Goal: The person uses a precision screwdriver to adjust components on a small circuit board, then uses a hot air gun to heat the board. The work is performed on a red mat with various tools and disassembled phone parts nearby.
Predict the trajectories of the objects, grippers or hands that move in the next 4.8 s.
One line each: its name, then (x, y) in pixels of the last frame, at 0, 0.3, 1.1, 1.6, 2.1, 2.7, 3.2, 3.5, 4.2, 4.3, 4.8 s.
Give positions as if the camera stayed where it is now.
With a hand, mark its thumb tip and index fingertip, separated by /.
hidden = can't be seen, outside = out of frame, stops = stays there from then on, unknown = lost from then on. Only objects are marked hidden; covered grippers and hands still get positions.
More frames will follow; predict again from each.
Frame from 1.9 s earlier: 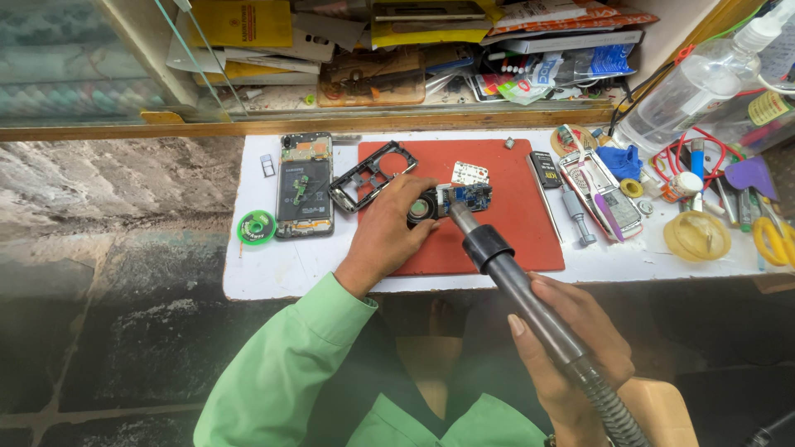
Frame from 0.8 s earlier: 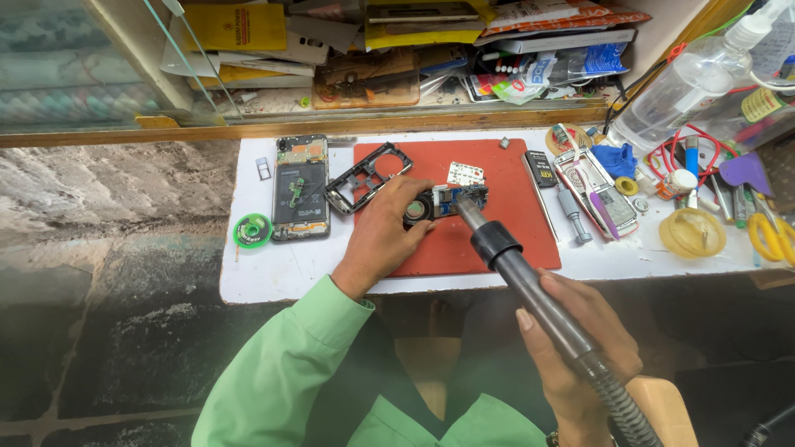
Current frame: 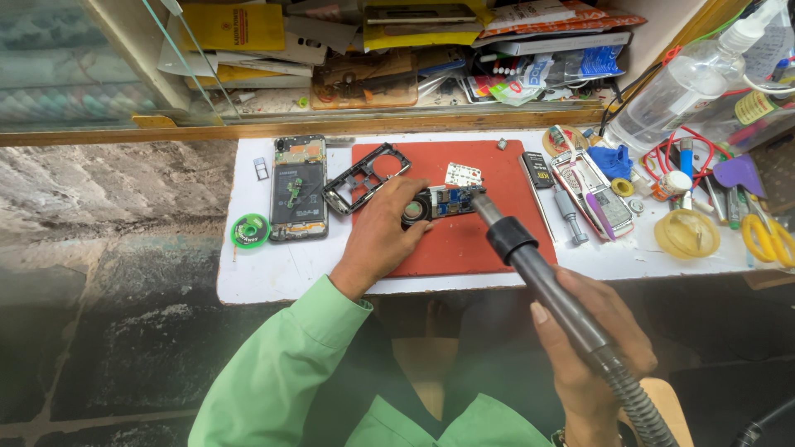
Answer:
black hot air gun with ribbed hose: (550, 294) (550, 293) (549, 305) (555, 304) (544, 308) (547, 300) (553, 295) (553, 293) (560, 292) (558, 292) (566, 304)
right hand: (540, 304)/(564, 273) (539, 302)/(562, 271) (534, 314)/(558, 282) (539, 313)/(563, 282) (534, 317)/(556, 286) (538, 308)/(559, 278) (541, 302)/(564, 271) (541, 301)/(566, 269) (550, 300)/(572, 269) (552, 298)/(574, 268) (555, 310)/(578, 279)

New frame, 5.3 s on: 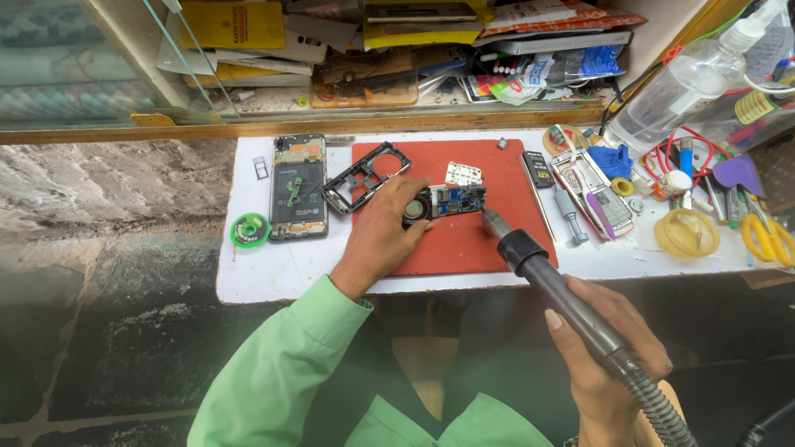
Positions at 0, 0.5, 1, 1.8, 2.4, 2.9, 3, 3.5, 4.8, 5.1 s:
black hot air gun with ribbed hose: (564, 303) (541, 311) (531, 310) (531, 295) (550, 291) (532, 297) (530, 300) (547, 295) (547, 307) (569, 296)
right hand: (554, 310)/(576, 279) (532, 320)/(553, 287) (521, 321)/(542, 288) (521, 304)/(543, 271) (537, 300)/(562, 268) (521, 308)/(544, 273) (519, 308)/(541, 274) (536, 305)/(559, 273) (539, 313)/(561, 281) (558, 306)/(581, 279)

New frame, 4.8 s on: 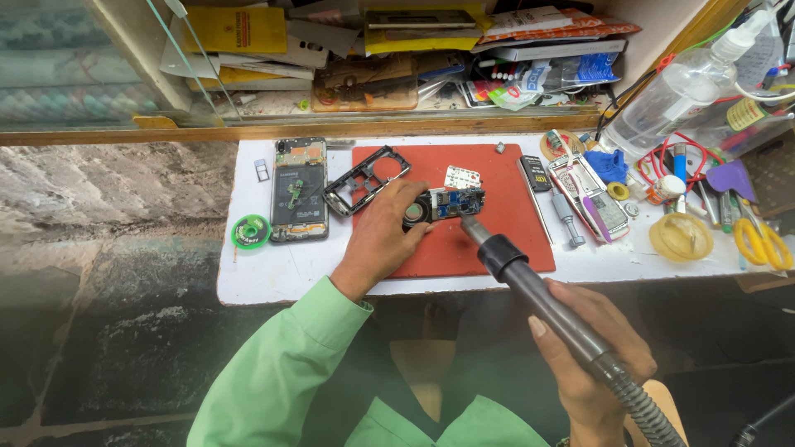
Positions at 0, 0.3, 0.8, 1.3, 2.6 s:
black hot air gun with ribbed hose: (547, 308) (568, 297) (536, 320) (531, 323) (529, 314)
right hand: (539, 314)/(560, 282) (557, 307)/(580, 280) (529, 336)/(550, 300) (525, 340)/(544, 304) (519, 328)/(541, 293)

